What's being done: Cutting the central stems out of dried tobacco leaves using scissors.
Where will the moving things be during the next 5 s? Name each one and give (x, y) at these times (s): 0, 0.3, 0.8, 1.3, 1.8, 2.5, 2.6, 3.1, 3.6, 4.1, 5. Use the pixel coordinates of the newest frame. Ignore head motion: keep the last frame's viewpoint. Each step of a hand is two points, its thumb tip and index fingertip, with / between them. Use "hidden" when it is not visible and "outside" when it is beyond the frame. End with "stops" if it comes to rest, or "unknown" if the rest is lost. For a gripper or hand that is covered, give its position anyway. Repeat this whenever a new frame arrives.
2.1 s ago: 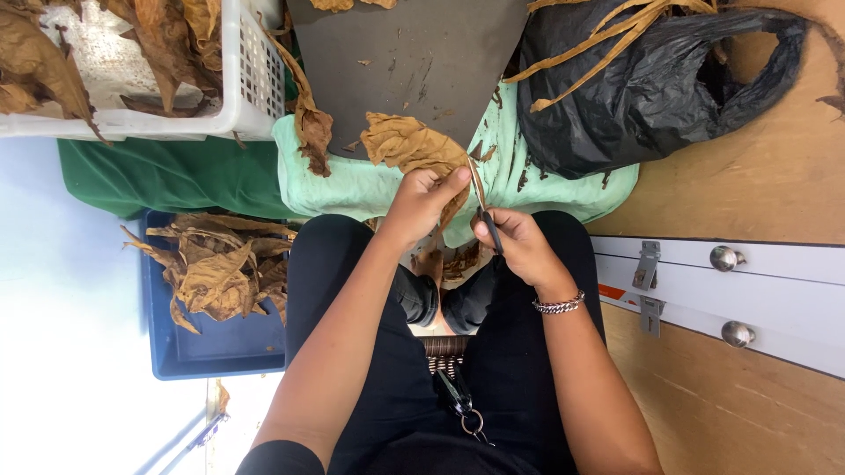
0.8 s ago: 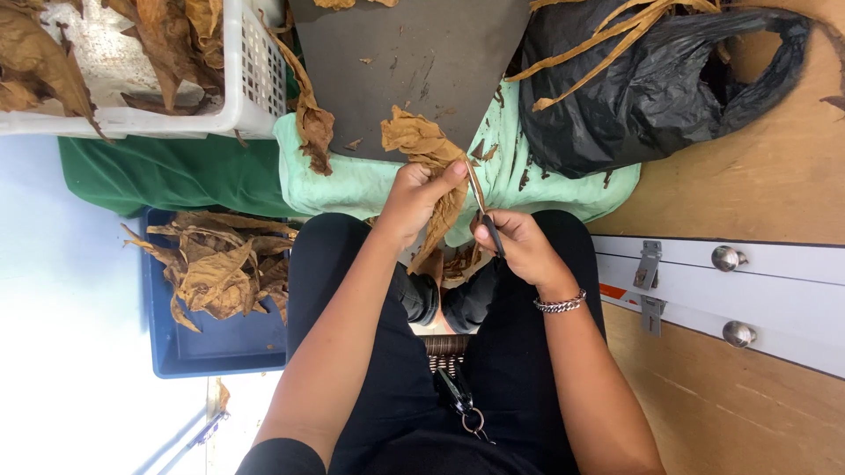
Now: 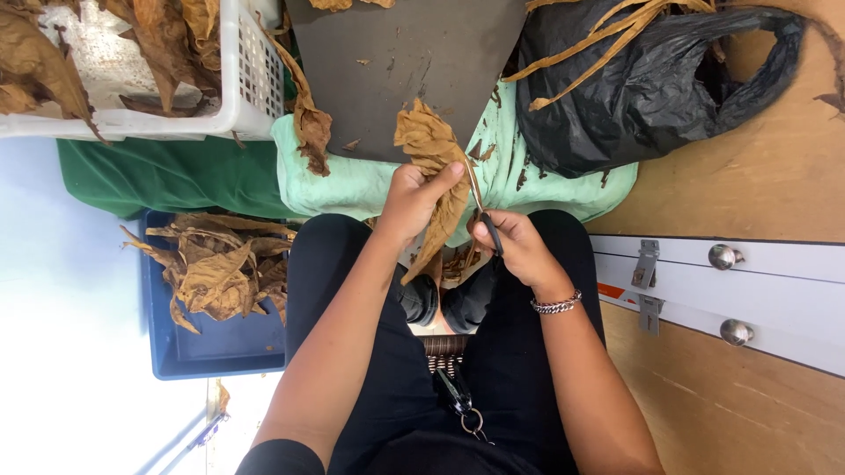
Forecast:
black-handled scissors: (483, 212) (482, 213) (483, 211) (482, 213) (483, 213) (484, 212) (482, 217) (528, 207) (563, 267) (489, 245) (482, 226)
long crumpled dried tobacco leaf: (437, 165) (438, 167) (442, 165) (445, 175) (445, 178) (444, 176) (440, 169) (420, 158) (398, 146) (442, 170) (445, 171)
left hand: (456, 172)/(455, 185) (462, 170)/(462, 186) (465, 171)/(467, 171) (454, 173)/(459, 170) (457, 174)/(463, 170) (460, 171)/(465, 170) (455, 165)/(459, 167) (440, 150)/(438, 163) (409, 141)/(409, 154) (456, 172)/(457, 177) (455, 176)/(460, 168)
right hand: (468, 226)/(477, 244) (468, 228)/(479, 247) (471, 223)/(482, 243) (470, 227)/(478, 243) (473, 226)/(479, 242) (468, 226)/(475, 238) (461, 229)/(470, 240) (512, 241)/(510, 219) (556, 294)/(550, 273) (474, 263)/(475, 253) (475, 240)/(471, 251)

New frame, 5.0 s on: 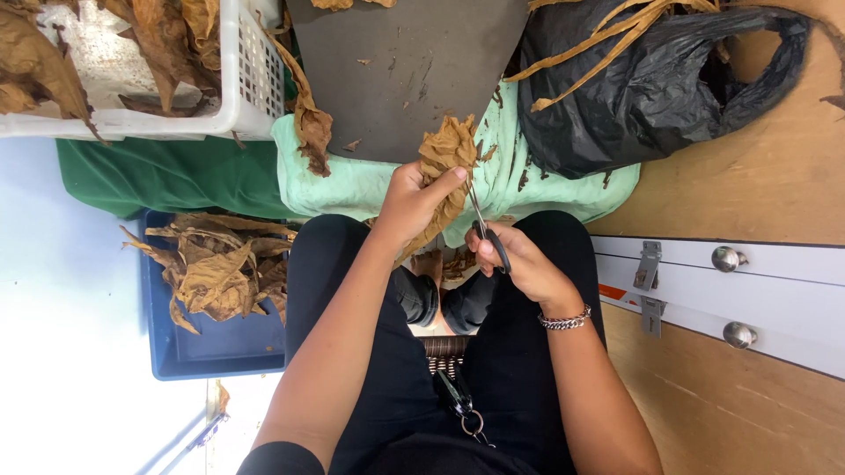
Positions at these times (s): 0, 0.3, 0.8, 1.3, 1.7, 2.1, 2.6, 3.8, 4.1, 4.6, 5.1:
black-handled scissors: (483, 227) (482, 225) (484, 217) (482, 214) (484, 215) (485, 210) (489, 203) (490, 183) (491, 154) (520, 109) (520, 131)
left hand: (456, 176)/(461, 169) (455, 174)/(458, 165) (469, 185)/(473, 190) (467, 185)/(471, 188) (472, 173)/(465, 157) (459, 157)/(457, 164) (471, 144)/(472, 153) (473, 150)/(472, 158) (472, 146)/(474, 153) (448, 148)/(451, 150) (446, 159)/(447, 168)
right hand: (476, 241)/(472, 252) (474, 238)/(471, 251) (480, 228)/(475, 247) (474, 225)/(473, 246) (474, 227)/(475, 246) (474, 224)/(478, 243) (477, 221)/(479, 240) (482, 198)/(481, 227) (482, 173)/(480, 201) (470, 133)/(506, 103) (470, 164)/(513, 125)

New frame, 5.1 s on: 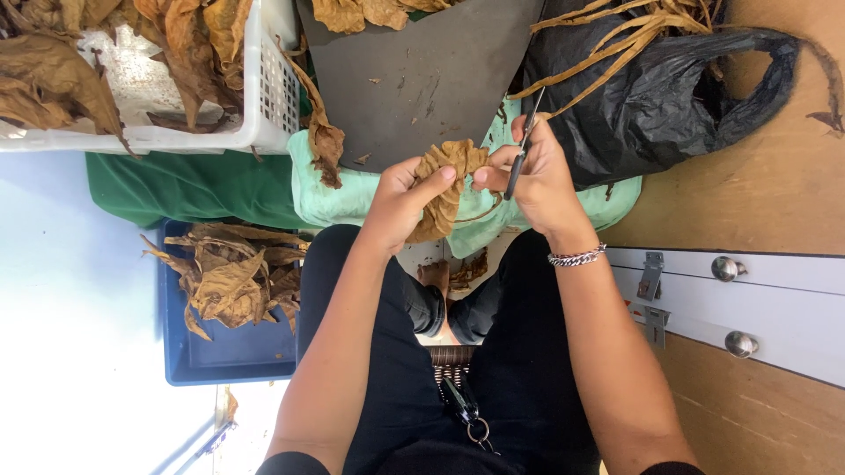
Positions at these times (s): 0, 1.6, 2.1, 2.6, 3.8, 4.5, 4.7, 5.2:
black-handled scissors: (523, 145) hidden hidden hidden (450, 255) (467, 245) stops
long crumpled dried tobacco leaf: (444, 182) (234, 263) (236, 285) stops
left hand: (452, 172)/(453, 181) (192, 249)/(152, 259) (247, 226)/(204, 221) (374, 244)/(368, 232) (463, 264)/(463, 248) outside outside outside

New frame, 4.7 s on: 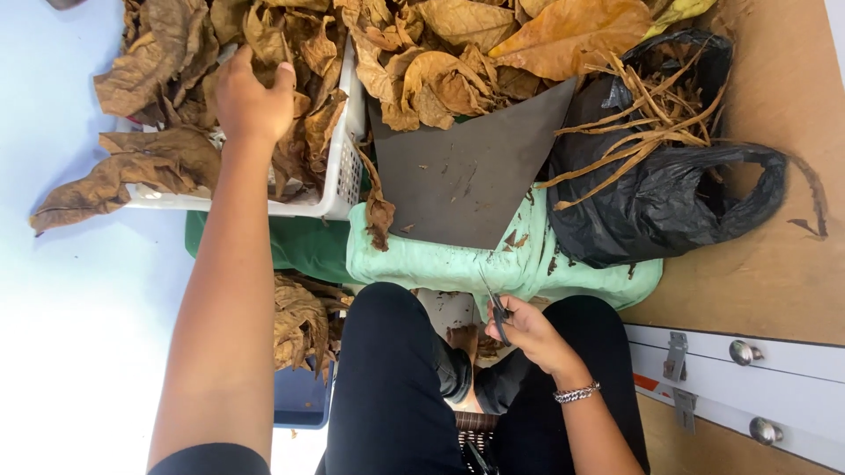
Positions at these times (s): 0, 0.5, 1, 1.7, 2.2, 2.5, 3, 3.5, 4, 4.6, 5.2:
black-handled scissors: (495, 303) (492, 306) (491, 307) (493, 307) (498, 305) (510, 311) (550, 299) (573, 270) (536, 273) (550, 270) (514, 305)
small folded dried tobacco leaf: (268, 40) (268, 40) (280, 50) (292, 62) (277, 52) (508, 157) (516, 272) (530, 283) (518, 247) (518, 246) (462, 226)
left hand: (285, 63)/(247, 48) (296, 73)/outside (303, 82)/(301, 49) (279, 62)/(251, 26) outside/(243, 16) (383, 94)/(349, 80) (489, 261)/(460, 251) (492, 292)/(489, 294) (484, 268)/(482, 272) (513, 294)/(504, 299) (479, 251)/(468, 260)
right hand: (487, 328)/(489, 319) (484, 328)/(486, 318) (483, 328)/(487, 320) (486, 325)/(489, 318) (486, 322)/(496, 317) (491, 334)/(503, 300) (514, 287)/(553, 285) (533, 267)/(569, 257) (494, 277)/(533, 265) (506, 272)/(542, 260) (482, 314)/(499, 302)

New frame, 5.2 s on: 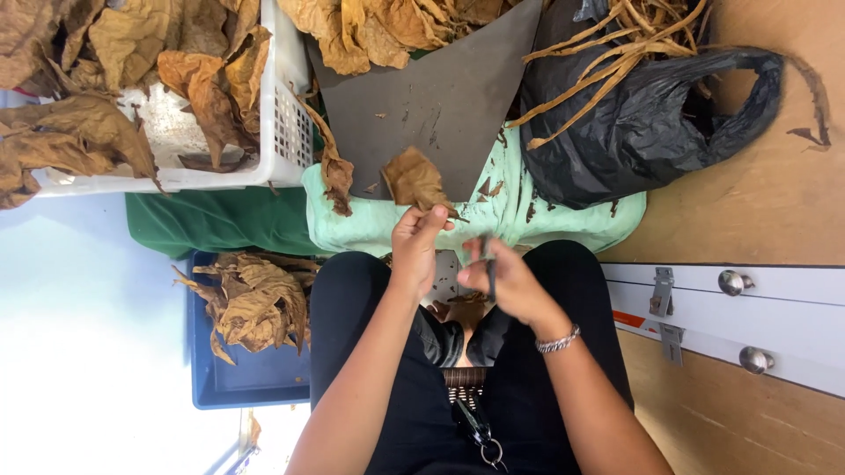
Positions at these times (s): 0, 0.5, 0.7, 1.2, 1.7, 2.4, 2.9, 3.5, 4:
black-handled scissors: (488, 261) (494, 240) (505, 248) (514, 239) (553, 196) (714, 20) (675, 43) (602, 175) (533, 227)
small folded dried tobacco leaf: (416, 181) (439, 174) (444, 168) (464, 155) (501, 107) outside outside (501, 98) (502, 199)
left hand: (446, 207)/(436, 218) (493, 200)/(473, 222) (492, 187)/(475, 209) (511, 185)/(496, 203) (555, 140)/(540, 161) outside/(661, 33) outside/(641, 52) (524, 156)/(507, 159) (491, 248)/(482, 252)
right hand: (455, 274)/(473, 259) (464, 254)/(475, 268) (475, 266)/(488, 280) (487, 246)/(504, 275) (538, 199)/(527, 243) (711, 7)/(624, 114) (680, 35)/(600, 134) (559, 185)/(538, 187) (484, 236)/(492, 253)

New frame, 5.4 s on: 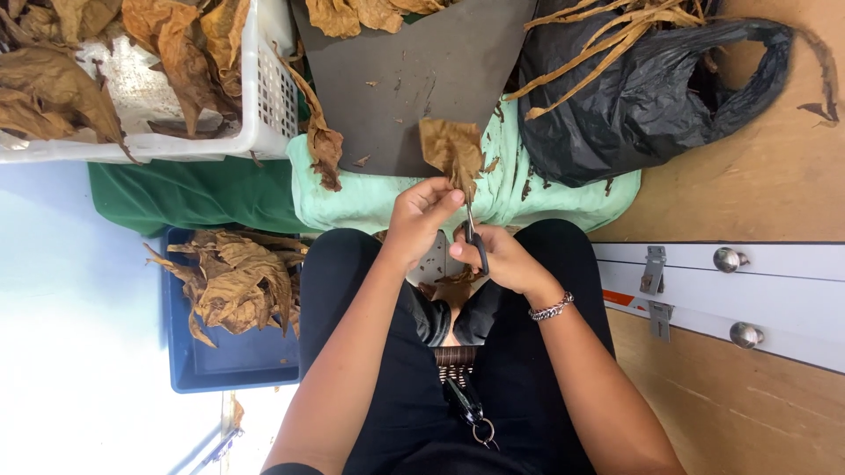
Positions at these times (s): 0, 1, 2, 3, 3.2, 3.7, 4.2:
small folded dried tobacco leaf: (452, 150) (448, 156) (461, 162) (466, 162) (456, 165) (444, 166) (453, 176)
left hand: (466, 192)/(462, 189) (469, 197)/(461, 199) (472, 205)/(464, 202) (456, 193)/(460, 198) (471, 199)/(464, 187) (467, 203)/(461, 192) (470, 210)/(468, 193)
right hand: (447, 246)/(466, 262) (453, 249)/(479, 274) (457, 239)/(479, 272) (464, 236)/(482, 271) (457, 244)/(480, 276) (461, 247)/(489, 278) (463, 254)/(486, 281)

